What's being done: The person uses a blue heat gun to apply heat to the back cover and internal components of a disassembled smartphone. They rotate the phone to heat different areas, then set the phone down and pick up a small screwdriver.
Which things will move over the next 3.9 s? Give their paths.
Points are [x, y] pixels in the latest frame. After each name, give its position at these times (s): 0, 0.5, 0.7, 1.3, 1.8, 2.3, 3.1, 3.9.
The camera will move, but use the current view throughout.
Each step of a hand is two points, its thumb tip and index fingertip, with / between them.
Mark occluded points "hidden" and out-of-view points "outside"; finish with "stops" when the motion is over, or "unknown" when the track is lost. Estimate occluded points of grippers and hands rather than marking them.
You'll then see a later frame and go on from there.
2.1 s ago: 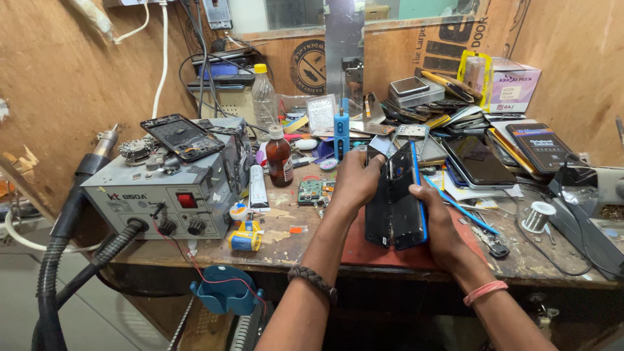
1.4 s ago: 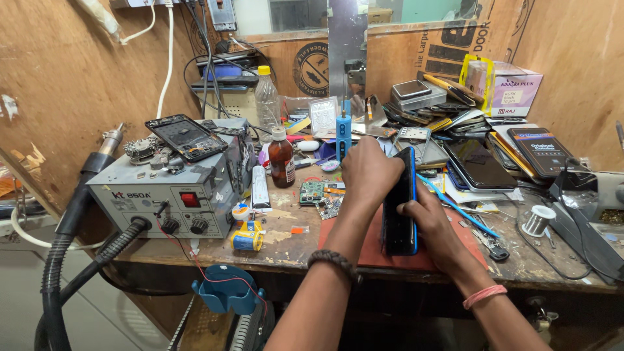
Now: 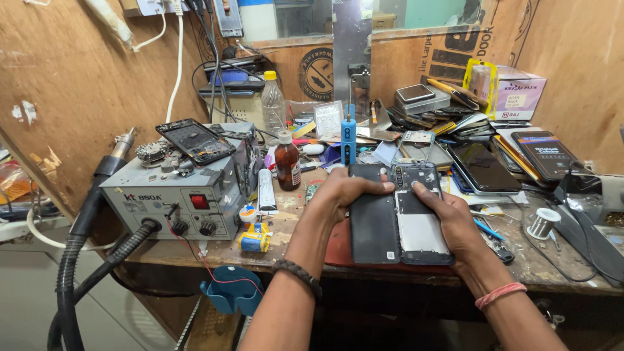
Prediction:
black phone back cover: [373, 214] [382, 217] [384, 216] [378, 213] [374, 213] [357, 207] [334, 194] [338, 193]
opened blue smartphone body: [422, 214] [430, 213] [430, 212] [427, 213] [428, 210] [444, 203] [439, 204] [409, 231]
left hand: [391, 188]/[384, 179] [393, 187]/[395, 180] [394, 186]/[396, 180] [399, 200]/[395, 196] [390, 196]/[392, 195] [366, 181]/[373, 185] [315, 185]/[325, 177] [316, 187]/[332, 165]
right hand: [418, 187]/[405, 198] [430, 186]/[412, 191] [430, 184]/[412, 190] [413, 197]/[410, 197] [417, 194]/[409, 194] [445, 180]/[439, 180] [409, 196]/[439, 166] [395, 216]/[384, 196]

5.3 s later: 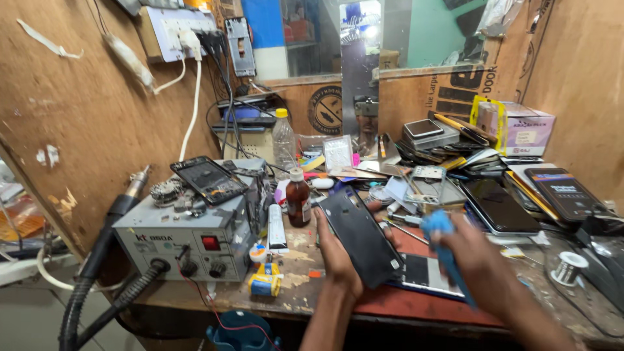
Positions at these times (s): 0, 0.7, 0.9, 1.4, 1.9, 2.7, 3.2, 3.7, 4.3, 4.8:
black phone back cover: [360, 236] [361, 229] [358, 229] [359, 233] [368, 234] [381, 235] stops
blue electric tool with metal tip: [447, 249] [442, 334] [435, 340] [424, 343] [417, 342] [404, 338] [400, 330] [387, 320] [377, 309] [385, 304]
left hand: [313, 211]/[377, 206] [311, 210]/[363, 195] [308, 212]/[360, 197] [308, 211]/[360, 202] [320, 207]/[373, 205] [335, 207]/[390, 206] [337, 210]/[391, 206] [353, 214]/[382, 216] [346, 227]/[385, 221] [351, 218]/[386, 221]
right hand: [438, 230]/[437, 238] [423, 330]/[431, 302] [418, 339]/[423, 306] [408, 341]/[414, 302] [401, 335]/[406, 301] [393, 326]/[399, 296] [386, 318]/[396, 295] [374, 312]/[385, 289] [359, 299]/[367, 278] [365, 288]/[372, 278]

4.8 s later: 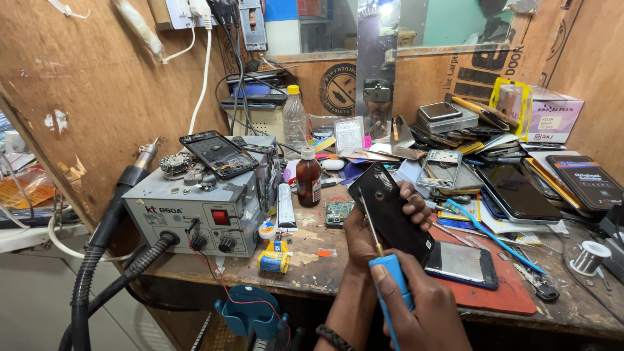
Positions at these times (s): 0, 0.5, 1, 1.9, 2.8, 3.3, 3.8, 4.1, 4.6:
black phone back cover: [391, 214] [399, 216] [399, 213] [393, 215] [395, 223] [392, 225] [396, 228] [410, 235] [480, 199]
blue electric tool with metal tip: [393, 281] [405, 271] [416, 265] [418, 267] [435, 267] [434, 267] [449, 275] [482, 276] [507, 264]
left hand: [363, 193]/[400, 197] [336, 183]/[436, 185] [344, 181]/[452, 184] [338, 182]/[441, 181] [342, 181]/[437, 182] [335, 183]/[428, 194] [344, 184]/[414, 182] [368, 176]/[427, 191] [442, 220]/[437, 212]
right hand: [374, 263]/[381, 255] [386, 257]/[396, 248] [401, 254]/[418, 233] [401, 259]/[417, 240] [417, 256]/[434, 261] [416, 256]/[429, 247] [434, 262]/[437, 244] [445, 255]/[457, 253] [478, 240]/[487, 240]

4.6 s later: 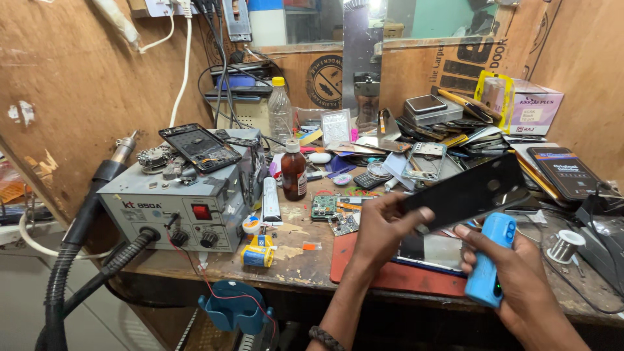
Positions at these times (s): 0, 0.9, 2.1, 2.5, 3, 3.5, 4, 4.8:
black phone back cover: [465, 193] [407, 183] [408, 182] [403, 181] [376, 212] [388, 208] [399, 209] [401, 221]
blue electric tool with metal tip: [490, 256] [468, 275] [441, 281] [444, 285] [455, 288] [436, 280] [433, 281] [431, 288]
left hand: [428, 213]/[423, 206] [371, 180]/[383, 178] [368, 181]/[379, 177] [365, 180]/[376, 176] [349, 186]/[362, 173] [324, 167]/[376, 163] [341, 166]/[390, 160] [353, 185]/[386, 173]
right hand: [463, 233]/[472, 233] [451, 271]/[453, 264] [422, 277]/[428, 263] [426, 289]/[429, 273] [436, 295]/[444, 283] [419, 282]/[427, 260] [418, 280]/[432, 267] [413, 283]/[436, 287]

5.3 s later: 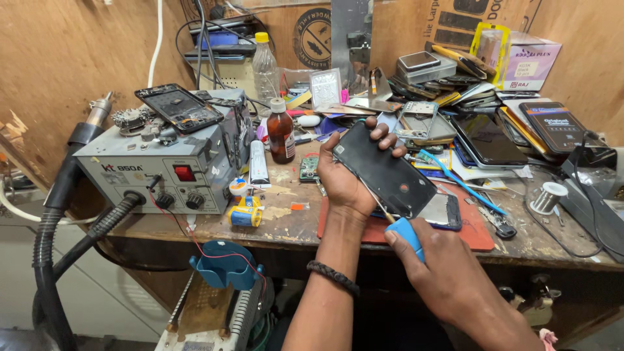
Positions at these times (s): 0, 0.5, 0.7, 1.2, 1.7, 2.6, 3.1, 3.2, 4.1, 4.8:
black phone back cover: [384, 172] [386, 172] [386, 171] [381, 173] [384, 171] [387, 172] [397, 175] stops
blue electric tool with metal tip: [407, 239] [400, 241] [403, 238] [404, 244] [400, 244] [400, 241] [399, 240] [399, 238] [411, 224] [409, 223]
left hand: [335, 132]/[367, 124] [341, 129]/[374, 125] [339, 130]/[371, 125] [328, 135]/[361, 126] [334, 131]/[367, 125] [336, 132]/[369, 124] [350, 132]/[388, 132] [351, 131]/[391, 133] [359, 129]/[399, 135] [359, 126]/[397, 136]
right hand: [390, 235]/[407, 231] [383, 235]/[394, 231] [387, 233]/[401, 233] [390, 236]/[407, 238] [385, 238]/[398, 236] [382, 236]/[395, 238] [382, 231]/[395, 239] [382, 229]/[393, 234] [393, 206]/[400, 222] [391, 211]/[403, 227]

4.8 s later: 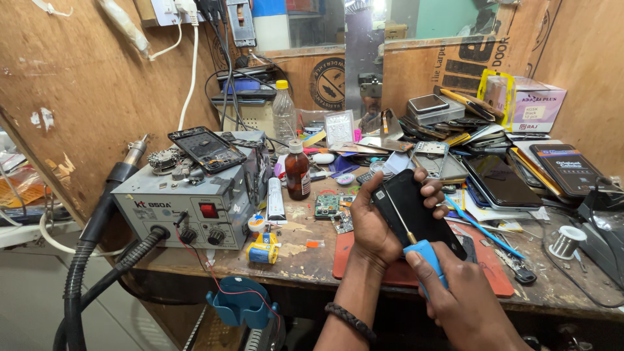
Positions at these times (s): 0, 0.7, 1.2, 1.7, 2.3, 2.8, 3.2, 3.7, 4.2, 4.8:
black phone back cover: [417, 217] [407, 217] [404, 216] [406, 216] [413, 219] [415, 222] [415, 222] [417, 226] stops
blue electric tool with metal tip: [427, 264] [429, 277] [432, 284] [415, 292] [409, 290] [411, 293] [409, 293] [410, 289] [409, 294] [416, 305]
left hand: [375, 169]/[413, 180] [346, 163]/[388, 180] [340, 165]/[381, 179] [348, 164]/[385, 178] [363, 163]/[398, 181] [365, 164]/[400, 185] [361, 163]/[398, 187] [371, 162]/[400, 190] stops
right hand: [408, 252]/[421, 267] [439, 301]/[408, 268] [422, 289]/[421, 279] [400, 279]/[406, 291] [398, 275]/[401, 294] [398, 274]/[402, 295] [402, 275]/[397, 291] [398, 278]/[404, 279] [402, 278]/[398, 285] [413, 275]/[389, 296]

